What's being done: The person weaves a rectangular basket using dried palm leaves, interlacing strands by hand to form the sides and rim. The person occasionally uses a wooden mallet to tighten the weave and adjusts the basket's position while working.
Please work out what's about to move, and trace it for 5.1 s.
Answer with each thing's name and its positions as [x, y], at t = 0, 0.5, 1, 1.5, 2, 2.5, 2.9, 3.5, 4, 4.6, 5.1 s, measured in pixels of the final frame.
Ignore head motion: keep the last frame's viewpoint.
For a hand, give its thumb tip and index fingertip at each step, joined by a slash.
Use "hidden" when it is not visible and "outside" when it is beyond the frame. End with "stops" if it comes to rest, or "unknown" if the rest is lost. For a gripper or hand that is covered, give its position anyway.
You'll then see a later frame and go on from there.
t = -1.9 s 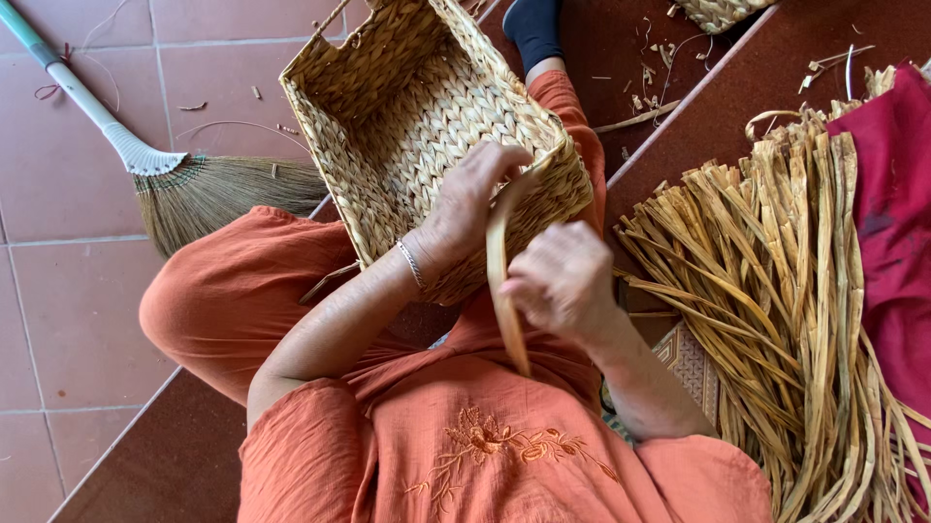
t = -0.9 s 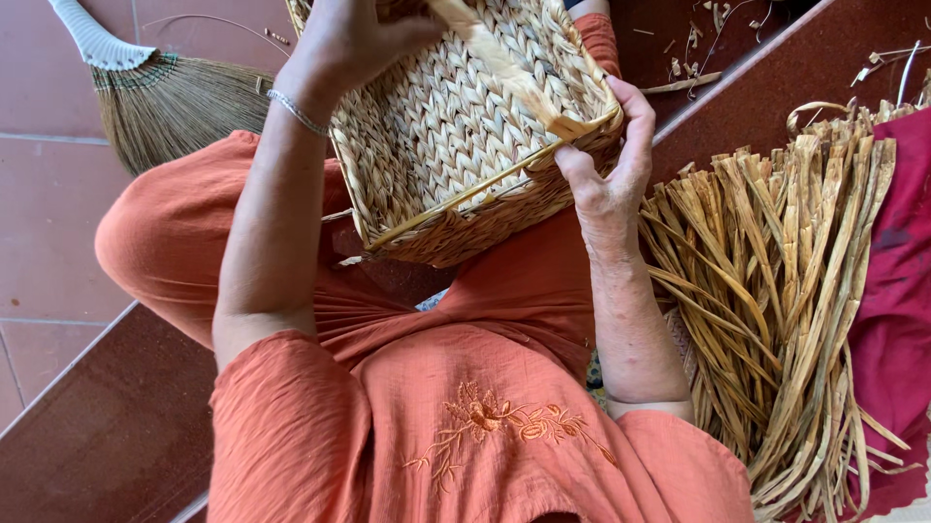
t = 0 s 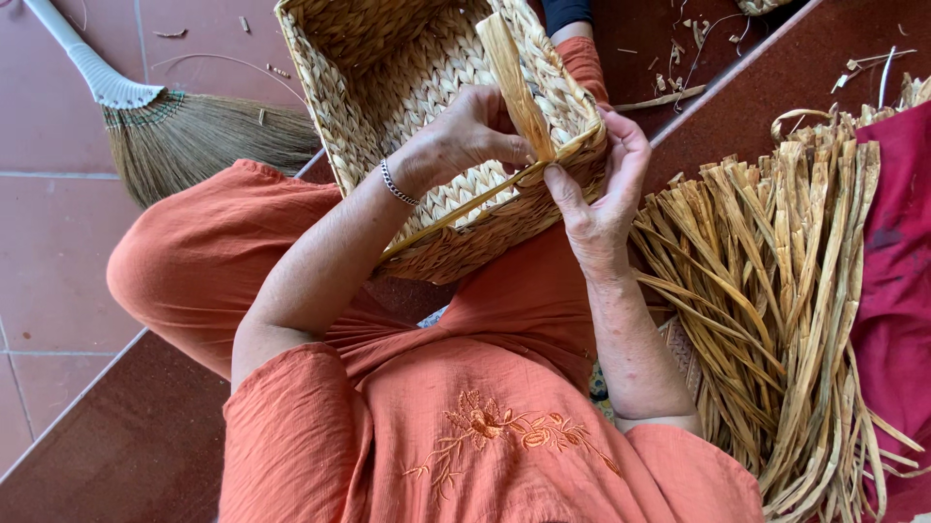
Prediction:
dried palm leaf strip: [512, 84] [509, 94] [540, 134] [551, 247] [536, 250] [532, 238] [457, 182] [455, 82] [496, 109] [508, 115] [513, 112]
left hand: [535, 147]/[541, 128] [536, 150]/[546, 133] [535, 160]/[545, 145] [535, 169]/[543, 161] [534, 173]/[532, 160] [524, 197]/[530, 164] [512, 135]/[516, 156] [439, 50]/outside [481, 94]/[501, 114] [523, 158]/[526, 142] [526, 155]/[532, 142]
right hand: [548, 171]/[610, 120] [540, 175]/[578, 164] [568, 216]/[575, 227] [571, 348]/[580, 341] [528, 232]/[534, 252] [517, 260]/[529, 268] [556, 164]/[582, 116] [549, 178]/[598, 106] [546, 179]/[596, 109] [535, 181]/[589, 110] [531, 178]/[576, 150]

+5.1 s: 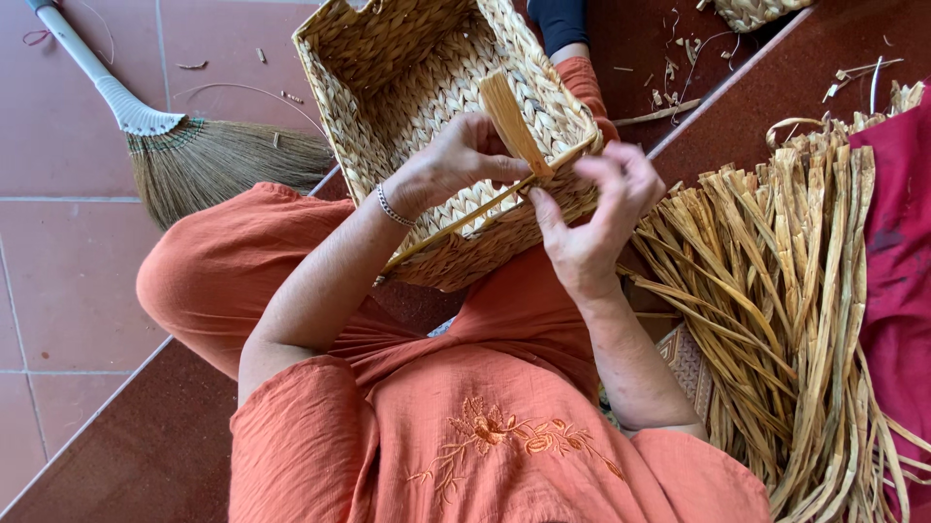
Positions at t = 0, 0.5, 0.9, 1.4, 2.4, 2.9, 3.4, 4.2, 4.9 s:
rectangular woven basket: [444, 131] [447, 128] [455, 120] [450, 115] [447, 123] [454, 117] [462, 113] [451, 109] [458, 116]
dried palm leaf strip: [512, 123] [518, 125] [520, 127] [541, 164] [533, 186] [521, 246] [523, 256] [437, 124] [526, 174]
left hand: [525, 164]/[531, 152] [527, 166]/[533, 161] [527, 184]/[515, 136] [527, 174]/[519, 153] [522, 174]/[517, 169] [525, 168]/[532, 144] [529, 172]/[524, 163] [504, 142]/[505, 162] [518, 196]/[524, 153]
right hand: [530, 188]/[573, 160] [541, 186]/[552, 184] [555, 211]/[561, 216] [580, 225]/[571, 228] [554, 180]/[557, 219] [514, 291]/[527, 308] [511, 319]/[531, 335] [540, 164]/[553, 135] [542, 153]/[546, 153]

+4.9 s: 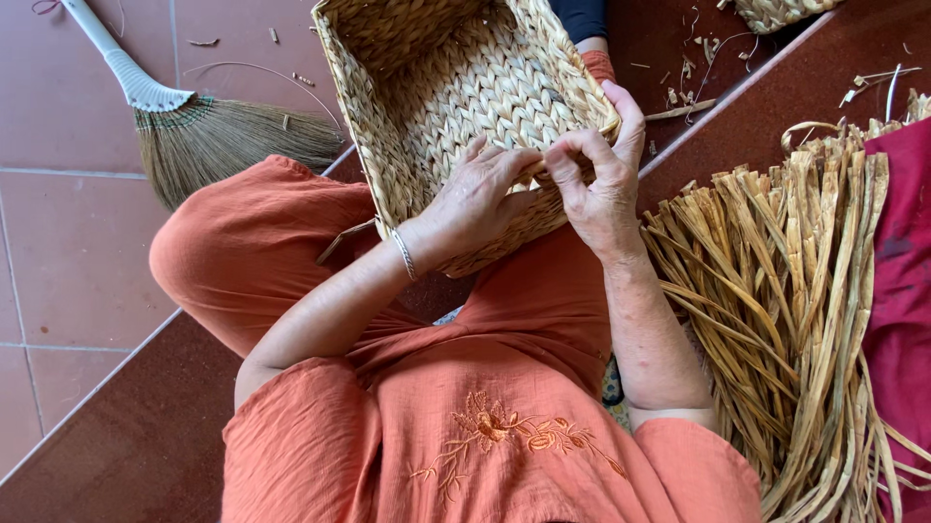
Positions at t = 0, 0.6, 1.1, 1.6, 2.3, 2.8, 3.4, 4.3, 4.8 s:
rectangular woven basket: [463, 113] [469, 109] [483, 109] [484, 109] [474, 119] [487, 114] [473, 110] [491, 106] [480, 106]
dried palm leaf strip: [532, 171] [513, 196] [571, 169] [581, 202] [462, 132] [547, 173] [550, 211] [551, 201] [492, 121]
left hand: [524, 194]/[531, 150] [531, 168]/[532, 179] [557, 139]/[577, 131] [550, 142]/[557, 130] [502, 137]/[509, 124] [510, 133]/[460, 57] [560, 136]/[533, 140] [540, 195]/[559, 144] [525, 148]/[513, 111]
right hand: [548, 151]/[552, 151] [554, 206]/[552, 194] [574, 190]/[573, 197] [577, 210]/[571, 228] [555, 177]/[538, 182] [551, 186]/[553, 192] [544, 222]/[548, 232] [541, 245]/[543, 233] [545, 168]/[538, 137]

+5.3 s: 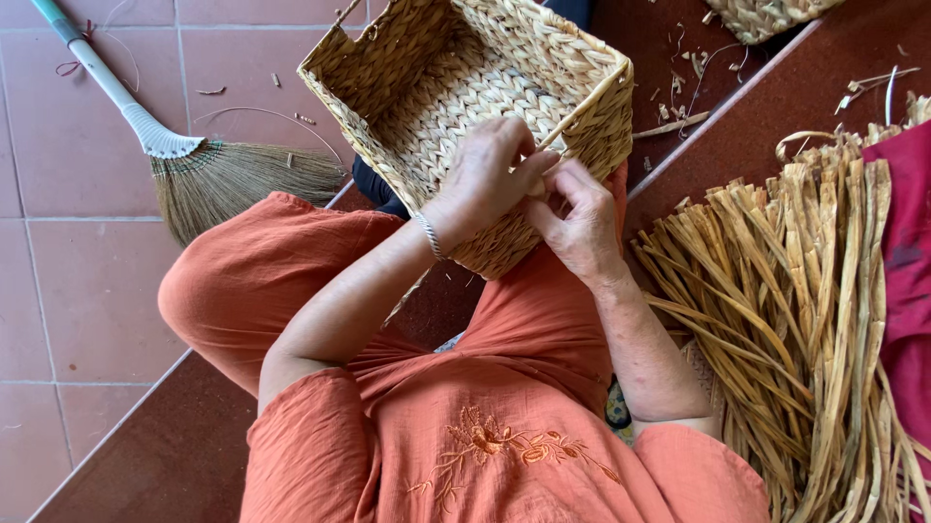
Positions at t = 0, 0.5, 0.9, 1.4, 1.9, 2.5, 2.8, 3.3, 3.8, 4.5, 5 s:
dried palm leaf strip: [540, 180] [544, 197] [510, 236] [495, 141] [537, 195] [523, 210] [510, 223] [486, 153] [516, 181] [524, 222] [487, 206]
left hand: [545, 156]/[519, 155] [563, 137]/[541, 153] [525, 214]/[541, 172] [517, 171]/[489, 122] [535, 177]/[513, 170] [525, 173]/[521, 155] [513, 219]/[528, 178] [510, 176]/[494, 169] [517, 175]/[520, 182] [515, 190]/[512, 177] [508, 201]/[520, 182]
right hand: [526, 200]/[534, 198] [534, 223]/[551, 234] [501, 253]/[520, 251] [529, 199]/[521, 165] [520, 211]/[537, 204] [520, 229]/[537, 226] [488, 242]/[502, 213] [535, 192]/[535, 162] [525, 200]/[519, 160] [525, 218]/[529, 233] [536, 205]/[528, 229]

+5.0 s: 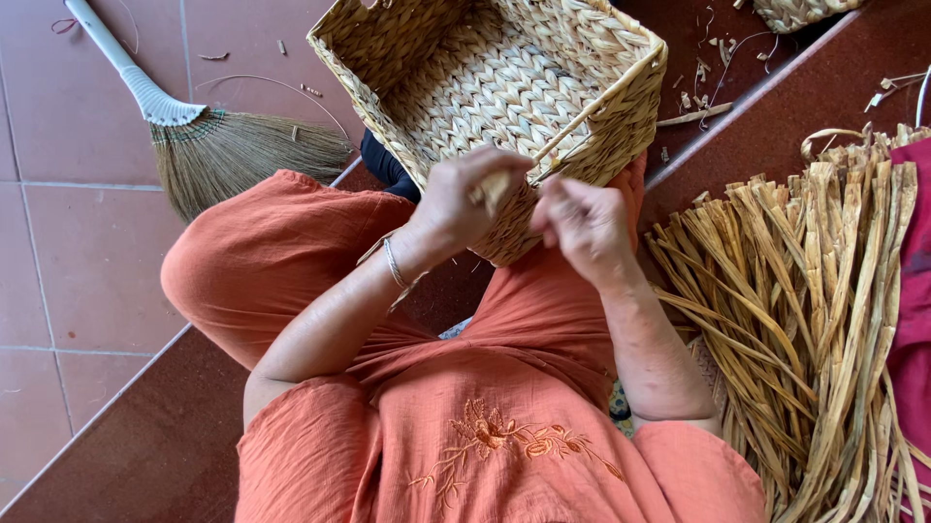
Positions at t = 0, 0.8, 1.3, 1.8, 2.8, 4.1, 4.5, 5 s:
dried palm leaf strip: [495, 186] [530, 165] [536, 179] [533, 184] [518, 162] stops
left hand: [517, 181]/[531, 162] [523, 150]/[523, 109] [532, 158]/[535, 137] [518, 192]/[546, 163] [504, 164]/[505, 150] [505, 177]/[512, 160] [503, 178]/[513, 166] [502, 180]/[501, 172]
right hand: [547, 186]/[537, 212] [542, 181]/[548, 141] [537, 179]/[549, 191] [537, 191]/[541, 212] [519, 178]/[545, 155] [519, 189]/[547, 175] [520, 193]/[549, 181] [518, 190]/[532, 177]

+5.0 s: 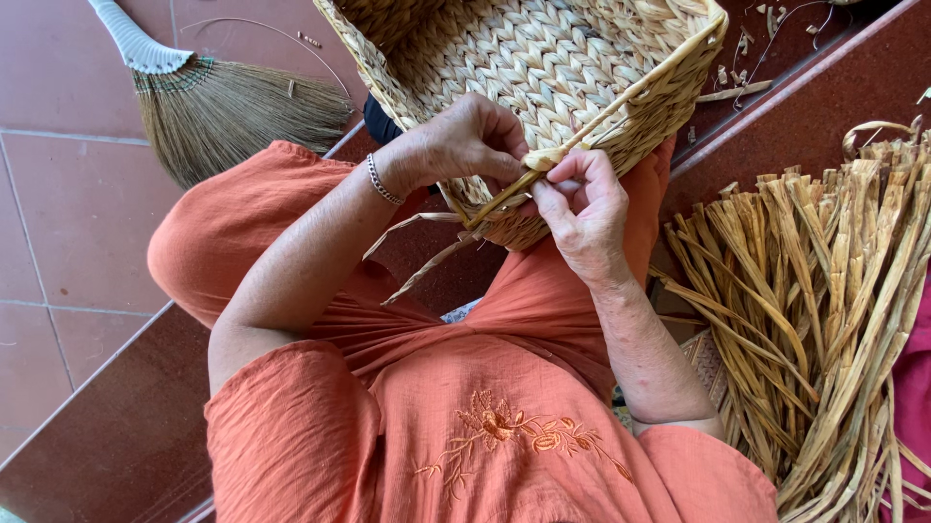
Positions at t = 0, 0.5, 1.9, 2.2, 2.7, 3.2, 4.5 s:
rectangular woven basket: [521, 84] [523, 81] [526, 68] [523, 67] [525, 55] [531, 55] [527, 71]
dried palm leaf strip: [541, 160] [545, 152] [548, 155] [544, 169] [554, 152] [538, 134] [533, 138]
left hand: [523, 171]/[523, 163] [520, 167]/[523, 163] [531, 187]/[533, 129] [524, 189]/[537, 132] [501, 155]/[505, 125] [469, 167]/[469, 144] [501, 139]/[484, 146]
right hand: [540, 183]/[556, 171] [538, 182]/[553, 168] [547, 167]/[554, 194] [545, 183]/[555, 210] [560, 169]/[572, 178] [526, 145]/[546, 106] [514, 148]/[524, 119]

